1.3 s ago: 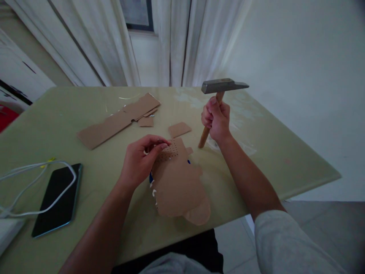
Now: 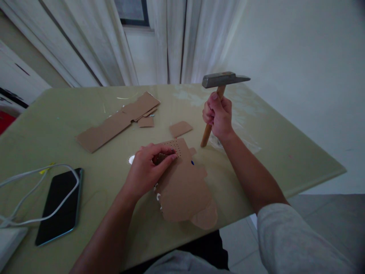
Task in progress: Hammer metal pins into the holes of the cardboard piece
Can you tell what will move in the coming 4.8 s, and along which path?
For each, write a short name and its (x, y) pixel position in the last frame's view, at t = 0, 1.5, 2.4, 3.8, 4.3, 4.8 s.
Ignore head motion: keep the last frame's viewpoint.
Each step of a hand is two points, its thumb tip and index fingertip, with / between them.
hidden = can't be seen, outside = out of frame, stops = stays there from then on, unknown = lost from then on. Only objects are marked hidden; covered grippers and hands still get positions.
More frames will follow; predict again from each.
hammer with wooden handle: (221, 91) (221, 91) (213, 101) (199, 128) (193, 133) (189, 139)
right hand: (216, 90)/(214, 108) (216, 88)/(215, 108) (209, 104)/(210, 118) (187, 138)/(203, 143) (185, 142)/(199, 146) (183, 146)/(196, 148)

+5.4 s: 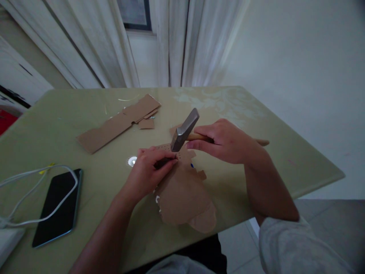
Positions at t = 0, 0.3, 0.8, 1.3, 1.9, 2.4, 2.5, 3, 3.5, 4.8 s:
hammer with wooden handle: (192, 136) (189, 141) (189, 140) (188, 145) (188, 148) (188, 149) (188, 149) (185, 152) (185, 150) (222, 97)
left hand: (175, 160)/(177, 159) (174, 160)/(177, 160) (175, 161)/(176, 161) (178, 168)/(176, 160) (178, 168)/(176, 158) (178, 167)/(176, 156) (178, 167)/(177, 156) (178, 168)/(177, 157) (178, 167)/(176, 156) (139, 157)/(138, 159)
right hand: (183, 144)/(196, 148) (183, 148)/(197, 150) (184, 148)/(198, 151) (183, 153)/(196, 156) (184, 154)/(197, 158) (184, 155)/(196, 158) (184, 156)/(196, 158) (184, 157)/(194, 160) (183, 156)/(197, 158) (221, 92)/(213, 114)

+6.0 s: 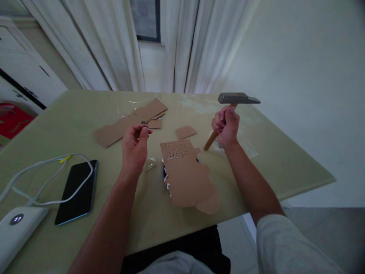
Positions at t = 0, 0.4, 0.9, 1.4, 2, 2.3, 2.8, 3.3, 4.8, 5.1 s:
hammer with wooden handle: (233, 106) (238, 110) (239, 115) (238, 110) (241, 115) (233, 112) (233, 120) (225, 122) (191, 132) (190, 137)
perforated cardboard piece: (186, 175) (186, 175) (186, 175) (186, 175) (186, 175) (186, 175) (186, 175) (186, 175) (190, 181) (186, 186)
small metal pin: (145, 125) (146, 130) (146, 135) (146, 139) (155, 139) (183, 139) (186, 152) (184, 151) (185, 153) (185, 156)
small metal pin: (151, 168) (152, 169) (153, 150) stops
left hand: (147, 128)/(147, 128) (148, 168)/(148, 169) (148, 151)/(151, 153) (146, 143)/(148, 140) (154, 140)/(150, 140) (182, 142)/(179, 140) (184, 151)/(181, 151) (184, 152)/(183, 152) (183, 153)/(183, 152) (184, 157)/(184, 155)
right hand: (234, 106)/(223, 120) (237, 109)/(226, 122) (240, 112)/(227, 124) (244, 105)/(228, 123) (237, 112)/(227, 130) (227, 112)/(221, 128) (226, 120)/(221, 135) (218, 124)/(214, 137) (188, 140)/(199, 151) (189, 147)/(199, 156)

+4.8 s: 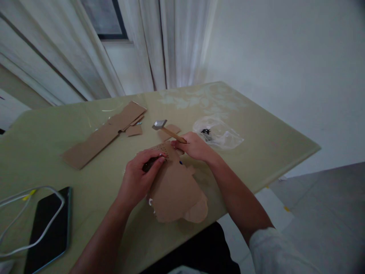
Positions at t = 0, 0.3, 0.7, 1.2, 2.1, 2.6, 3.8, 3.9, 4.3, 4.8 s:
hammer with wooden handle: (169, 132) (169, 138) (177, 126) (183, 134) (178, 147) (179, 144) (178, 150) (179, 149) (179, 150) (178, 153)
perforated cardboard piece: (175, 186) (171, 193) stops
left hand: (163, 158)/(164, 157) (164, 162)/(165, 160) (166, 163)/(167, 162) (166, 163)/(168, 162) (166, 163)/(170, 162) (166, 163)/(170, 162) (166, 164)/(168, 163) (166, 164)/(168, 163) (169, 167)/(168, 158) (171, 169)/(168, 158)
right hand: (167, 141)/(182, 150) (170, 149)/(183, 156) (175, 135)/(184, 145) (186, 143)/(205, 153) (186, 156)/(209, 160) (185, 152)/(209, 157) (185, 158)/(206, 162) (186, 158)/(206, 162) (185, 160)/(205, 164) (185, 161)/(204, 166)

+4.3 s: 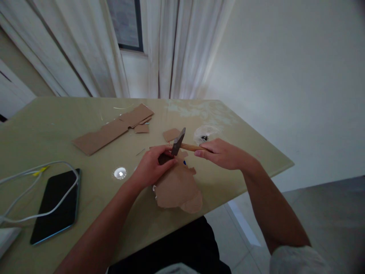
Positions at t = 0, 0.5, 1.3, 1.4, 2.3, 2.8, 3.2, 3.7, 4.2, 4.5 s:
right hand: (192, 153)/(205, 160) (192, 154)/(205, 161) (190, 156)/(204, 163) (190, 156)/(204, 163) (189, 157)/(204, 163) (190, 157)/(203, 164) stops

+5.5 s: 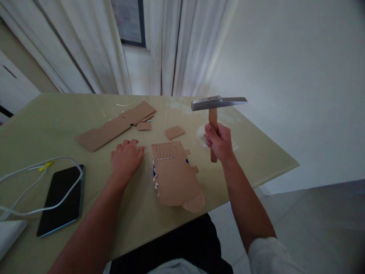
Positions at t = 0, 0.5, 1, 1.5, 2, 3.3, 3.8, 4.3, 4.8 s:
hammer with wooden handle: (213, 115) (217, 118) (220, 121) (221, 119) (211, 117) (219, 115) (218, 116) (217, 115) (214, 116)
small metal pin: (144, 148) (147, 145) (150, 143) (151, 135) (150, 137) (152, 129) (200, 138) (192, 144) (190, 146)
left hand: (142, 145)/(139, 143) (141, 148)/(140, 151) (140, 149)/(139, 151) (141, 141)/(144, 140) (143, 141)/(141, 141) (145, 132)/(141, 133) (191, 142)/(188, 144) (184, 149)/(182, 153) (183, 150)/(180, 155)
right hand: (206, 124)/(210, 136) (209, 122)/(209, 136) (209, 127)/(210, 139) (205, 129)/(209, 142) (202, 130)/(204, 142) stops

